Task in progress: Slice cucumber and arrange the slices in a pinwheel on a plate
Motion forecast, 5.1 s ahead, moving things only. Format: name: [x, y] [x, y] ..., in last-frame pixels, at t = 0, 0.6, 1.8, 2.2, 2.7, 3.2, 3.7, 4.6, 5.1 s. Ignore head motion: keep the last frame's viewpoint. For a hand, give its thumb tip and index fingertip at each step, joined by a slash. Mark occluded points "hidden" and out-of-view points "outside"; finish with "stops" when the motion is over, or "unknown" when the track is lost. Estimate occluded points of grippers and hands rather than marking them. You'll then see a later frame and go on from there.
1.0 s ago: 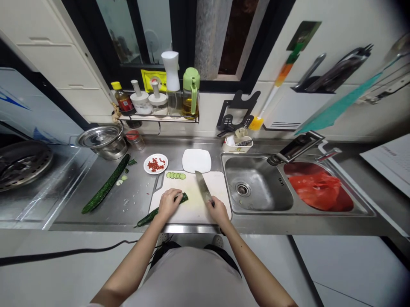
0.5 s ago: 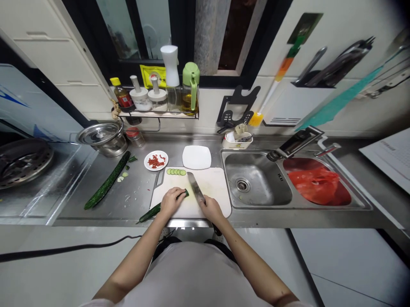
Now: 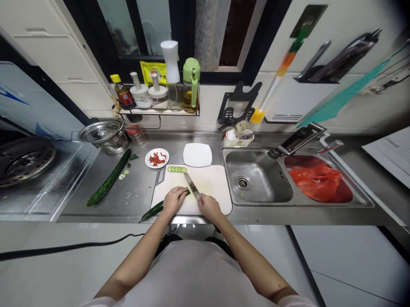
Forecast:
right hand: [200, 199]/[200, 199] [199, 201]/[198, 201] [199, 200]/[198, 201] [200, 204]/[199, 204] [203, 208]/[201, 207] [198, 201]/[196, 201] [201, 206]/[199, 206] [197, 202]/[195, 201] [199, 205]/[197, 204]

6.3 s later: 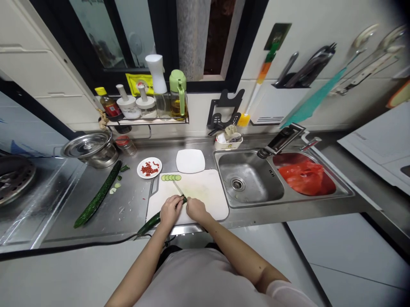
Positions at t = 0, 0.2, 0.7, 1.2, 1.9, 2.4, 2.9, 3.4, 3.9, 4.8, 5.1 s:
kitchen knife with black handle: [184, 196] [185, 199] [191, 206] [194, 205] [195, 200] [192, 200] [193, 200] [196, 197] [195, 196] [198, 201] [205, 197]
thin round cucumber slice: hidden hidden hidden hidden [192, 194] [188, 194] [189, 193] [192, 191] [192, 191] [188, 194] [172, 178]
left hand: [182, 201]/[184, 198] [182, 201]/[184, 198] [181, 200]/[184, 198] [181, 200]/[183, 197] [175, 197]/[174, 194] [174, 199]/[174, 194] [170, 200]/[170, 195] [171, 209]/[172, 200] [170, 206]/[171, 197] [188, 192]/[188, 191] [177, 181]/[177, 181]
right hand: [190, 205]/[188, 203] [192, 208]/[190, 206] [199, 216]/[197, 215] [203, 215]/[201, 215] [204, 209]/[202, 197] [201, 209]/[199, 197] [202, 208]/[200, 195] [204, 206]/[202, 194] [204, 206]/[202, 194] [203, 207]/[200, 197] [214, 208]/[212, 196]

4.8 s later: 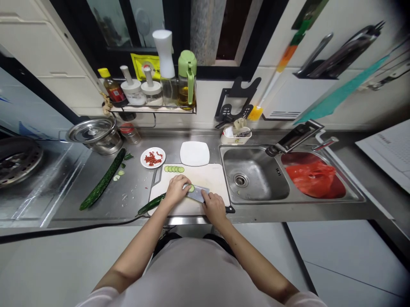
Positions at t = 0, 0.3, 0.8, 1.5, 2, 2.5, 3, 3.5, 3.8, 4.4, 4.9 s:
kitchen knife with black handle: [200, 194] [207, 191] [210, 188] [209, 187] [208, 186] [203, 186] [201, 185] [192, 187] [191, 187] stops
thin round cucumber slice: [191, 188] [176, 170] [184, 168] stops
left hand: [190, 185]/[191, 184] [180, 173]/[180, 173] [182, 167]/[182, 169] [182, 169]/[182, 168] [173, 167]/[174, 166] [171, 184]/[172, 183] [181, 187]/[182, 185] [182, 188]/[184, 187] stops
right hand: [205, 201]/[202, 191] [216, 203]/[214, 191] [219, 200]/[217, 190] [217, 199]/[216, 190] [217, 198]/[216, 189] [212, 194]/[211, 189] [205, 194]/[205, 194] [197, 195]/[197, 196] [195, 195]/[195, 195] [195, 197]/[194, 196] [196, 199]/[195, 198]

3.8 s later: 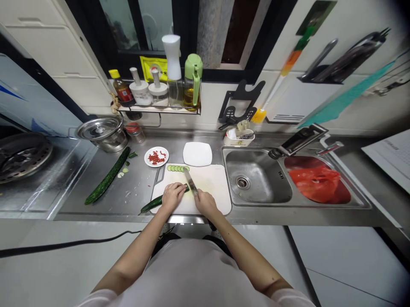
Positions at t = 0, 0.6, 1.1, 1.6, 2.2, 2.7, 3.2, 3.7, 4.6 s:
kitchen knife with black handle: [193, 187] [190, 186] [192, 189] [195, 196] [191, 189] [193, 193] [192, 191] [190, 189] [192, 192]
right hand: [197, 195]/[196, 194] [196, 196]/[196, 196] [197, 198]/[196, 198] [202, 206]/[201, 205] [197, 199]/[195, 199] [200, 204]/[198, 203] [198, 201]/[196, 201] [196, 199]/[194, 198] [198, 202]/[196, 200]

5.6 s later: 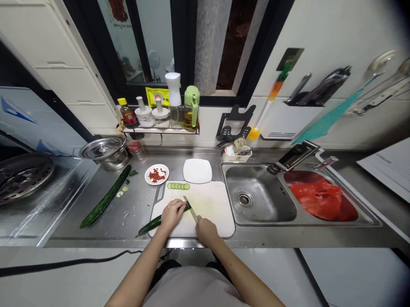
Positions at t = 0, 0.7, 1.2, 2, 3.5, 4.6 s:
kitchen knife with black handle: [193, 213] [190, 206] [196, 207] [200, 214] [213, 207] [206, 206]
thin round cucumber slice: hidden hidden hidden [190, 202] [190, 186] [189, 187]
left hand: [184, 205]/[187, 204] [184, 205]/[187, 204] [183, 206]/[185, 204] [190, 204]/[189, 198] [187, 185]/[187, 185] [177, 204]/[177, 203]
right hand: [200, 224]/[198, 222] [195, 217]/[194, 212] [201, 218]/[199, 210] [204, 227]/[201, 212] [220, 223]/[219, 213] [213, 218]/[211, 213]

